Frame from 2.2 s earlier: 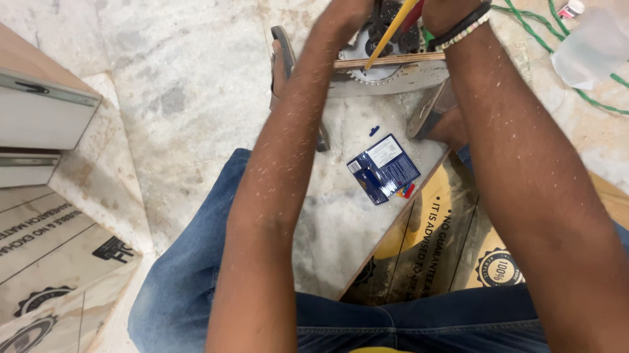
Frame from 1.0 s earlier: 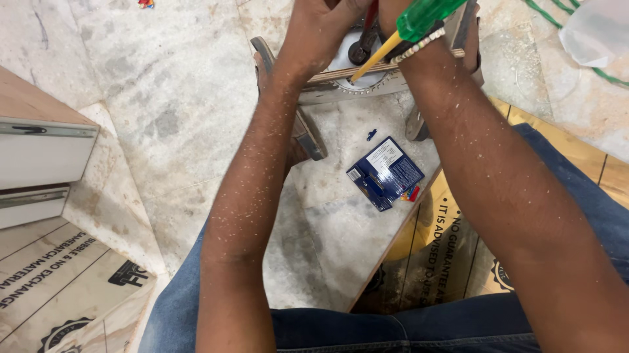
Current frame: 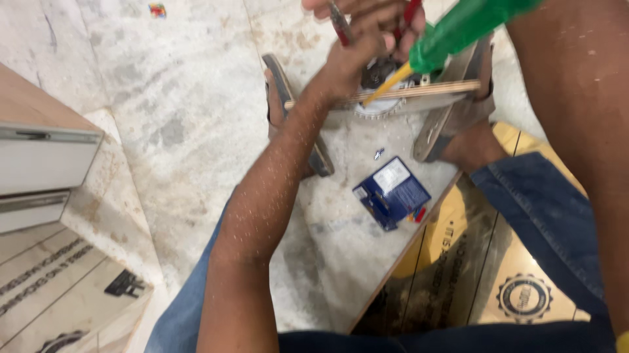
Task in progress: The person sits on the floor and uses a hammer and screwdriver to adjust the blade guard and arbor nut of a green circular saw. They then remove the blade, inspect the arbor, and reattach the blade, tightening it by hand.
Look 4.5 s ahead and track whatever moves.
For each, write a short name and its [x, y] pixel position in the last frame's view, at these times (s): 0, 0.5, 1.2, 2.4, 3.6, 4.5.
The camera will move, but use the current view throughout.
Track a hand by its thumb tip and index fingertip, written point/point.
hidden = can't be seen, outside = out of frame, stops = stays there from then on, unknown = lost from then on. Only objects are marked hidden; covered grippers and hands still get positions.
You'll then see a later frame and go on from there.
red-handled pincers: [378, 34] [392, 49] [403, 47] [393, 47] [380, 54] [390, 67]
left hand: [387, 42]/[400, 29] [392, 62]/[405, 23] [397, 39]/[416, 32] [375, 47]/[396, 23] [367, 47]/[388, 37] [373, 31]/[396, 21]
right hand: outside outside/[331, 38] outside/[328, 19] outside/[301, 23] outside/[289, 28] [372, 32]/[319, 33]

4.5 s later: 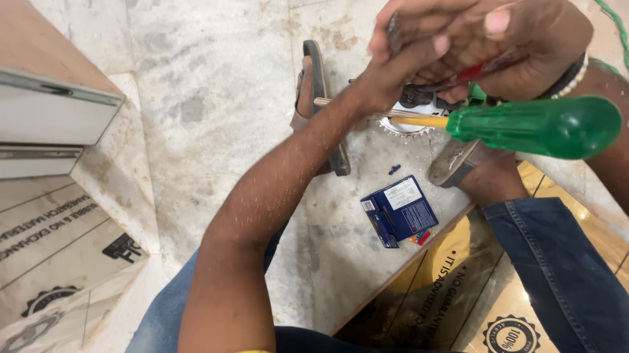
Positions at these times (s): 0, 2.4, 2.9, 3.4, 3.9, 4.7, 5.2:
green circular saw with plywood base: [428, 100] [428, 100] [478, 86] [468, 107] [456, 126] [466, 147] [475, 140]
green and yellow screwdriver: [467, 125] [467, 125] [467, 125] [467, 125] outside [411, 97] [458, 130]
red-handled pincers: [437, 76] outside stops
right hand: [464, 42]/[393, 30] outside [575, 136]/[563, 113] [552, 113]/[540, 110] [561, 130]/[533, 134] [603, 157]/[550, 152] [606, 148]/[554, 147]

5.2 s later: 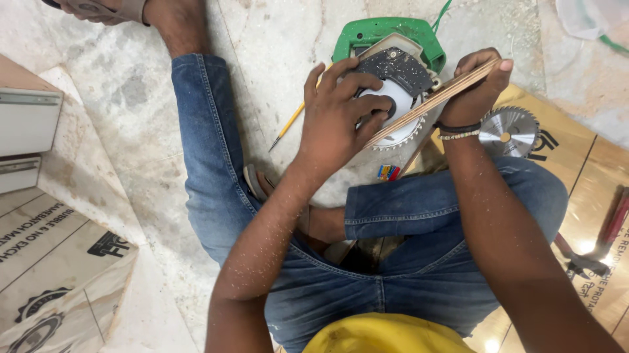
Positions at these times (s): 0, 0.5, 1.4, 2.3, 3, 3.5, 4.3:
green circular saw with plywood base: [398, 76] [395, 72] [384, 71] [406, 89] [408, 99] [403, 98] [409, 99]
small arbor bolt: hidden hidden [413, 102] hidden [391, 134] [396, 135] hidden
left hand: [385, 119]/[386, 107] [382, 115]/[380, 108] [386, 120]/[381, 103] [382, 137]/[388, 128] [401, 144]/[397, 133] [404, 144]/[395, 131] [390, 144]/[407, 135]
right hand: [517, 65]/[473, 70] [514, 62]/[471, 70] [512, 51]/[466, 61] [530, 65]/[480, 68] [533, 60]/[484, 65] [529, 57]/[484, 61] [527, 58]/[482, 62]

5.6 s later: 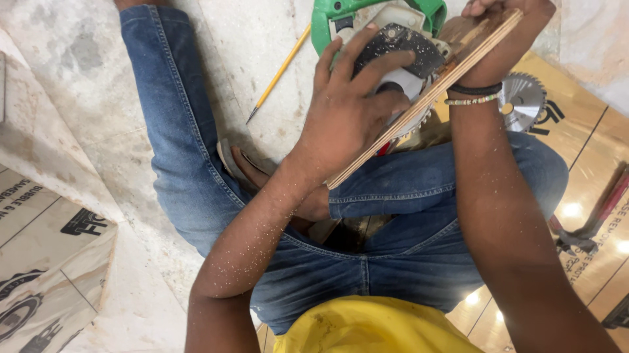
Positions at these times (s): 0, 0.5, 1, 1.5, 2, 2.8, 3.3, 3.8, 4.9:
left hand: [398, 112]/[401, 100] [391, 113]/[402, 93] [394, 116]/[395, 91] [389, 108]/[394, 101] [395, 111]/[394, 105] [398, 112]/[397, 104] [385, 111]/[405, 95] [396, 110]/[401, 101] [385, 106]/[409, 94]

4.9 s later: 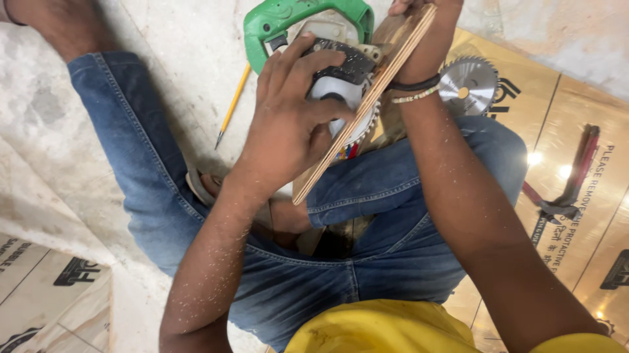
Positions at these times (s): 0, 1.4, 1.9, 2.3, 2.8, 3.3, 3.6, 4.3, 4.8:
green circular saw with plywood base: [332, 61] [338, 64] [338, 62] [337, 63] [338, 66] [315, 57] [312, 54] [301, 52] [301, 54]
white saw blade: [342, 104] [342, 104] [342, 104] [342, 104] [342, 104] [342, 104] [328, 97] [338, 119] [483, 29]
black round flange washer: [333, 102] [333, 102] [333, 102] [333, 102] [333, 102] [326, 100] [310, 94] [288, 86] [284, 85]
left hand: [324, 122]/[341, 107] [328, 126]/[333, 114] [329, 126]/[335, 108] [336, 122]/[327, 109] [303, 128]/[296, 112] [333, 119]/[321, 85] [322, 103]/[307, 80] [284, 77]/[287, 74] [286, 77]/[287, 73]
right hand: outside outside/[409, 9] outside/[406, 8] outside/[407, 5] outside [383, 75]/[390, 66] [362, 105]/[357, 108] [373, 106]/[371, 114] [498, 40]/[491, 47]

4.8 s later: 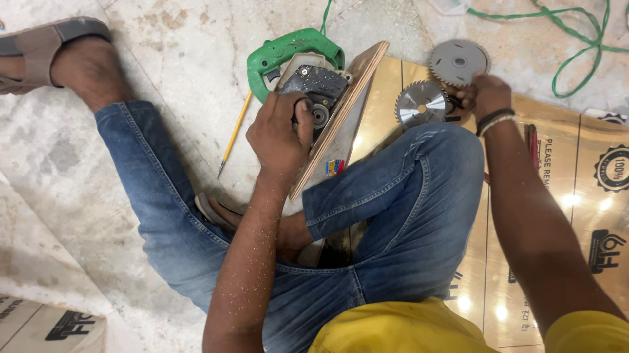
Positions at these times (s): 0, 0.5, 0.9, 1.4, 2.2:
white saw blade: [459, 63] [443, 65] stops
shiny silver saw blade: [422, 108] [425, 109] [404, 117] [388, 118] [382, 110]
right hand: [475, 71]/[470, 78] [432, 118]/[464, 94] [427, 124]/[444, 108] [419, 131]/[388, 91] [396, 118]/[382, 88]

